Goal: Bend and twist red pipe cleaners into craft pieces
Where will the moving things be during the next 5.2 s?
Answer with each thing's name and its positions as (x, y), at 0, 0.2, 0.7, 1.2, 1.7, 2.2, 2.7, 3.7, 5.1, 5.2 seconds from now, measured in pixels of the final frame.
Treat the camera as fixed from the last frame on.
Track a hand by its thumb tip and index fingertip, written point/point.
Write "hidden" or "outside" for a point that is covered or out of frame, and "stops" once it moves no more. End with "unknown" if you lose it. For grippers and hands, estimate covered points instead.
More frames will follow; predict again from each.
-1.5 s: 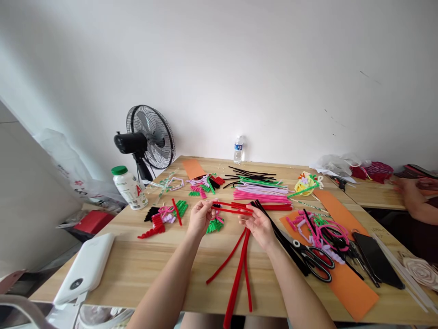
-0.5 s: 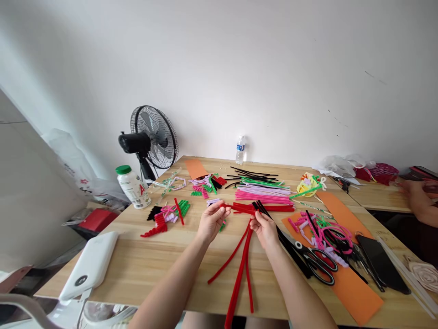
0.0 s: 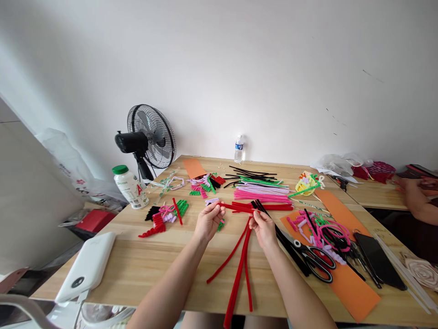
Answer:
red pipe cleaner: (236, 208) (237, 207) (236, 209) (236, 207) (233, 212) (230, 245) (235, 231) (227, 247) (219, 247) (237, 226)
left hand: (221, 206)/(219, 202) (221, 207)/(218, 202) (220, 208)/(219, 205) (220, 207)/(219, 204) (219, 207)/(219, 203) (240, 230)/(239, 233) (241, 229)/(243, 224) (239, 231)/(239, 234) (241, 225)/(238, 231) (242, 227)/(240, 225)
right hand: (254, 212)/(252, 213) (254, 211)/(252, 214) (254, 212)/(253, 213) (254, 213)/(253, 210) (243, 219)/(243, 221) (239, 226)/(238, 225) (243, 217)/(243, 222) (241, 227)/(240, 231) (240, 225)/(242, 230) (244, 221)/(246, 227)

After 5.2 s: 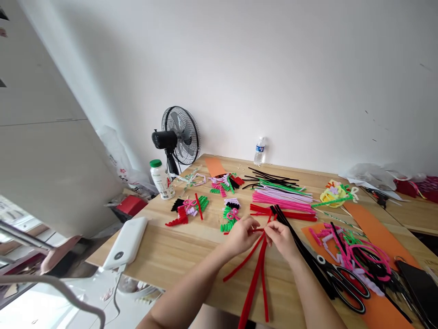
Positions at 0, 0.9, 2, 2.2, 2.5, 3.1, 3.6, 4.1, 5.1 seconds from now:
red pipe cleaner: (256, 230) (254, 257) (245, 252) (252, 244) (266, 241) (274, 245) (276, 242) (273, 228) (273, 224)
left hand: (262, 233)/(259, 231) (263, 235)/(262, 241) (263, 238)/(262, 245) (261, 229)/(261, 231) (257, 223)/(258, 221) (257, 230)/(260, 232) (254, 231)/(263, 232) (258, 229)/(260, 223) (261, 231)/(259, 232)
right hand: (264, 227)/(266, 234) (267, 234)/(265, 238) (266, 235)/(264, 239) (264, 229)/(261, 227) (260, 231)/(260, 232) (274, 228)/(267, 235) (266, 236)/(262, 232) (262, 229)/(261, 231) (264, 228)/(264, 233)

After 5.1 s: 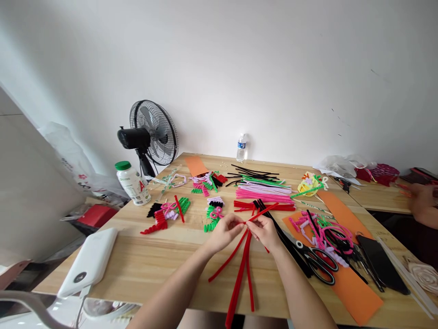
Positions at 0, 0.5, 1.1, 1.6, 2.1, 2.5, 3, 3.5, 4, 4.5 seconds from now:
red pipe cleaner: (255, 218) (251, 222) (251, 221) (253, 219) (253, 218) (252, 225) (252, 222) (254, 221) (250, 226) (252, 222)
left hand: (243, 226)/(242, 226) (242, 225)/(241, 229) (244, 229)/(242, 238) (244, 229)/(246, 226) (244, 228)/(243, 226) (243, 232)/(240, 238) (243, 227)/(243, 234) (242, 227)/(243, 222) (243, 225)/(239, 234) (241, 225)/(243, 225)
right hand: (247, 222)/(247, 227) (245, 227)/(246, 228) (245, 228)/(245, 228) (244, 223)/(244, 228) (245, 222)/(246, 227) (244, 231)/(245, 230) (245, 225)/(244, 227) (245, 223)/(244, 226) (245, 227)/(244, 227) (244, 222)/(244, 225)

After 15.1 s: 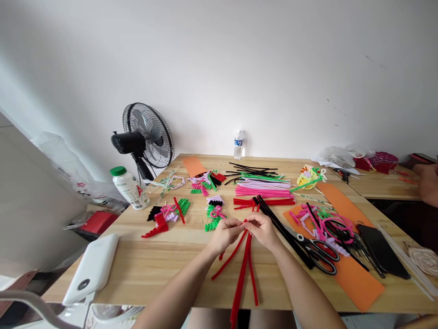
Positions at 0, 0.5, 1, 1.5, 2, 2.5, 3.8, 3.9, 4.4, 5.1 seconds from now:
red pipe cleaner: (242, 224) (243, 222) (229, 245) (227, 248) (242, 233) (166, 208) (171, 214) stops
red pipe cleaner: (242, 273) (242, 273) (242, 273) (242, 273) (242, 273) (242, 273) (248, 241) (248, 235) (246, 225) (240, 221)
left hand: (244, 225)/(242, 231) (244, 225)/(244, 226) (246, 229)/(244, 227) (244, 230)/(242, 231) (247, 227)/(256, 234) (170, 211)/(173, 216) (253, 231)/(250, 233) (252, 233)/(250, 235) (247, 226)/(246, 226) (229, 205)/(225, 210)
right hand: (243, 224)/(244, 225) (244, 218)/(244, 222) (246, 219)/(246, 222) (247, 221)/(247, 224) (258, 208)/(257, 214) (248, 220)/(248, 224) (257, 208)/(260, 206) (260, 206)/(264, 203) (250, 213)/(252, 209) (241, 225)/(237, 218)

